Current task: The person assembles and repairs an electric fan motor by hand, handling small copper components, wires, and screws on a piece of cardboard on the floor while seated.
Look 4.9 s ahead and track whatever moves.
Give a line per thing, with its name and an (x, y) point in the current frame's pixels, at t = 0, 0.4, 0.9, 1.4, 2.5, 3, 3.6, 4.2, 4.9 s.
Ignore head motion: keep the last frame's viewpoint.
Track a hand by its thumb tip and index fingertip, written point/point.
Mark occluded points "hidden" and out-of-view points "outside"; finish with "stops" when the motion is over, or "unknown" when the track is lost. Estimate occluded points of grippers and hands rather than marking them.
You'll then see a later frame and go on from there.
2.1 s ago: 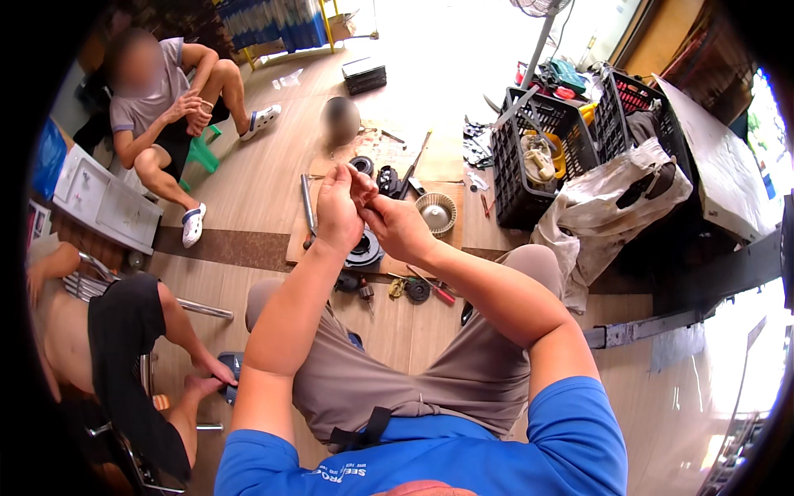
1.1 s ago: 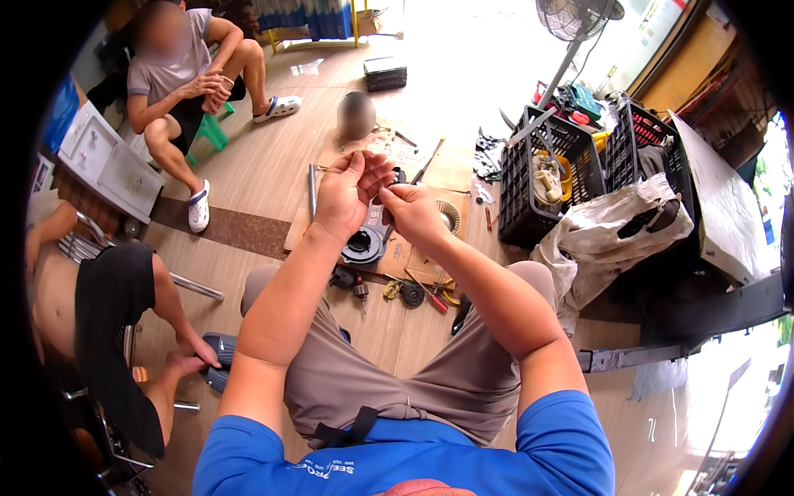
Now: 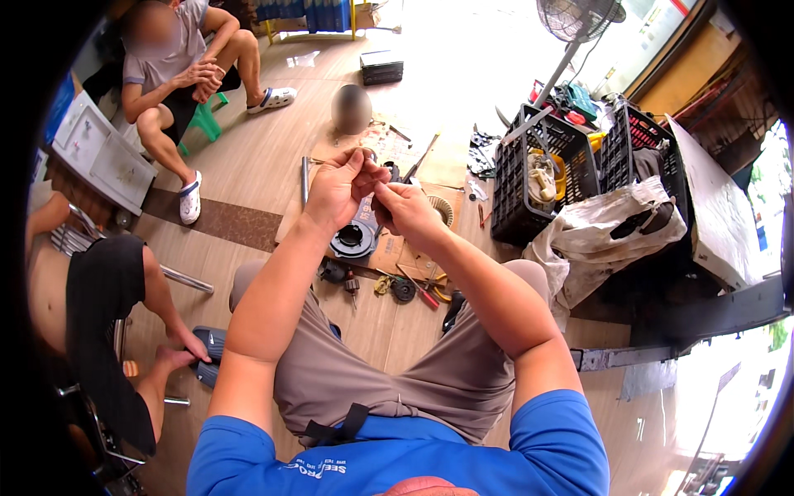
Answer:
small thin metal piece: (376, 184) (375, 187) (369, 203) (369, 205) (391, 200) (406, 193) (379, 176) (381, 176) (364, 190)
left hand: (356, 151)/(368, 153) (346, 146)/(358, 149) (336, 145)/(347, 147) (332, 147)/(343, 148) (391, 191)/(395, 200) (399, 203)/(397, 214) (371, 165)/(376, 174) (373, 161)/(387, 169) (328, 144)/(341, 149)
right hand: (377, 183)/(377, 207) (374, 190)/(372, 203) (376, 210)/(374, 202) (375, 214)/(373, 206) (394, 212)/(397, 203) (414, 197)/(418, 192) (390, 198)/(386, 182) (387, 197)/(380, 176) (372, 205)/(365, 192)

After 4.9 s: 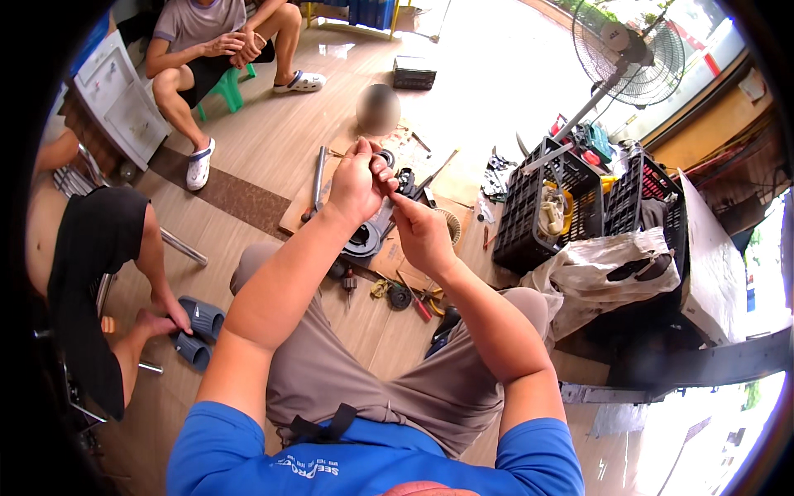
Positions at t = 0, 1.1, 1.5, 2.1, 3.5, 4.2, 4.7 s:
small thin metal piece: (391, 193) (419, 200) (429, 203) (432, 204) (422, 188) (388, 165) (369, 179)
left hand: (363, 140)/(376, 149) (416, 192)/(415, 208) (424, 202)/(422, 222) (426, 206)/(424, 223) (412, 189)/(410, 194) (380, 157)/(390, 167) (350, 125)/(360, 133)
right hand: (396, 210)/(392, 196) (424, 215)/(430, 212) (434, 209)/(436, 205) (442, 209)/(442, 203) (429, 199)/(426, 196) (400, 195)/(400, 170) (385, 216)/(383, 200)

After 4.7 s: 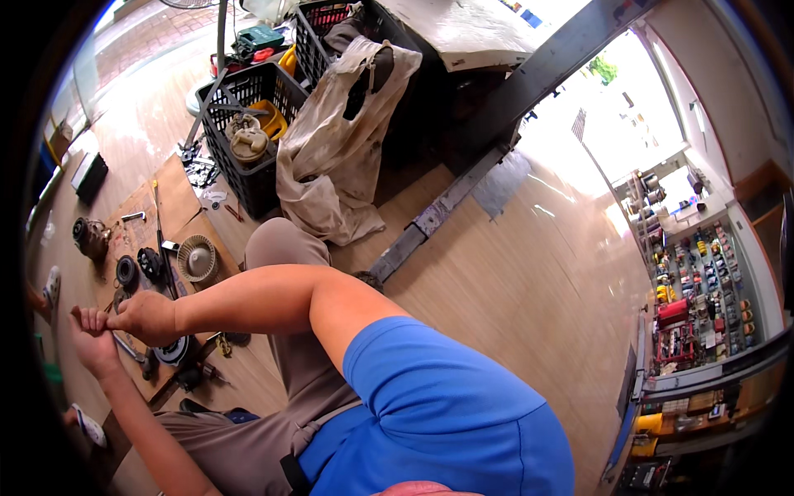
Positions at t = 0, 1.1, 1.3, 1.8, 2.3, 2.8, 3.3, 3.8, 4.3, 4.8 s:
small thin metal piece: (107, 324) hidden hidden (127, 306) (121, 310) (135, 321) (134, 314) (132, 302) (143, 287) (139, 285)
left hand: (71, 307)/(77, 304) (81, 276)/(91, 278) (83, 276)/(94, 283) (81, 281)/(99, 286) (74, 302)/(87, 303) (98, 293)/(109, 304) (112, 293)/(125, 302) (130, 292)/(145, 299) (144, 291)/(155, 307) (145, 291)/(147, 290)
right hand: (131, 334)/(118, 329) (135, 319)/(133, 321) (133, 324)/(131, 325) (139, 324)/(127, 319) (138, 326)/(124, 319) (142, 319)/(142, 312) (146, 325)/(150, 314) (153, 328)/(155, 313) (141, 287)/(145, 279) (142, 281)/(144, 276)

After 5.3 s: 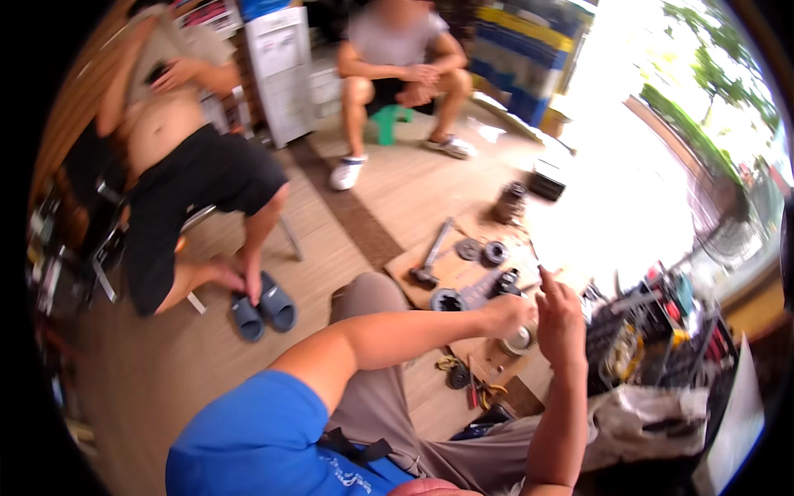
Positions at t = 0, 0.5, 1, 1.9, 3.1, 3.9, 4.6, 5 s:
small thin metal piece: (544, 310) (548, 303) (541, 316) (541, 322) (542, 318) (547, 307) (537, 298) (533, 278)
left hand: (536, 318)/(535, 317) (548, 321)/(545, 319) (530, 324)/(531, 322) (534, 323)/(533, 322) (532, 319)/(528, 317) (534, 310)/(532, 309) (534, 293)/(528, 298) (533, 273)/(534, 286)
right hand: (542, 301)/(546, 268) (554, 299)/(553, 282) (544, 319)/(545, 317) (544, 328)/(545, 328) (542, 323)/(546, 326) (551, 318)/(554, 313) (542, 308)/(541, 309) (536, 305)/(541, 286)

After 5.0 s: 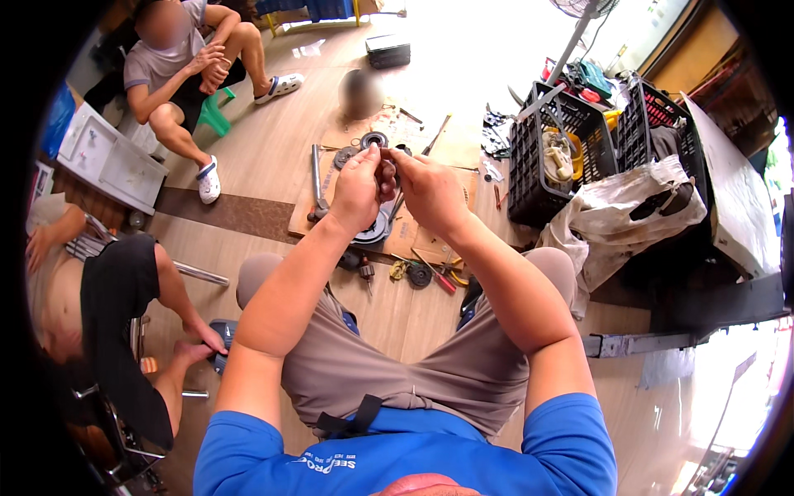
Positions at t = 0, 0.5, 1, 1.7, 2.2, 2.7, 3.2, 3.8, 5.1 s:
small thin metal piece: (381, 150) (377, 170) (372, 180) (372, 186) (378, 189) (388, 191) (400, 185) (417, 182) (394, 162)
left hand: (378, 145)/(387, 157) (341, 132)/(355, 139) (333, 125)/(346, 138) (333, 129)/(352, 140) (341, 134)/(357, 145) (375, 153)/(391, 165) (400, 175)/(405, 191) (416, 188)/(416, 202) (390, 150)/(398, 162)
right hand: (403, 173)/(394, 152) (384, 181)/(383, 175) (379, 188)/(384, 191) (379, 195)/(377, 190) (384, 195)/(390, 191) (401, 203)/(403, 202) (403, 208)/(408, 199) (425, 185)/(427, 179) (394, 178)/(391, 172)

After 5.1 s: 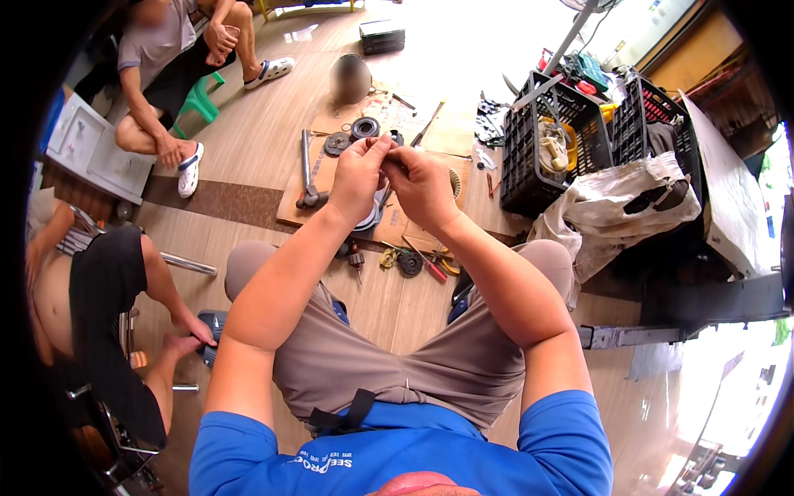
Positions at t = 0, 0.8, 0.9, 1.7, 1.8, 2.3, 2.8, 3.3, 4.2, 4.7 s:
small thin metal piece: (388, 148) (372, 168) (370, 169) (384, 176) (387, 175) (388, 171) (406, 175) (412, 164) (396, 149) (384, 148)
left hand: (384, 135)/(392, 147) (333, 116)/(357, 120) (329, 115)/(353, 120) (364, 135)/(380, 149) (366, 136)/(382, 151) (387, 155)/(397, 171) (395, 155)/(401, 176) (409, 165)/(410, 188) (388, 145)/(398, 161) (374, 133)/(389, 147)
right hand: (388, 164)/(384, 158) (375, 175)/(375, 166) (375, 176)/(375, 168) (391, 192)/(396, 188) (396, 191)/(401, 189) (385, 201)/(390, 192) (410, 181)/(416, 178) (418, 172)/(425, 171) (409, 155)/(412, 154) (386, 162)/(385, 160)

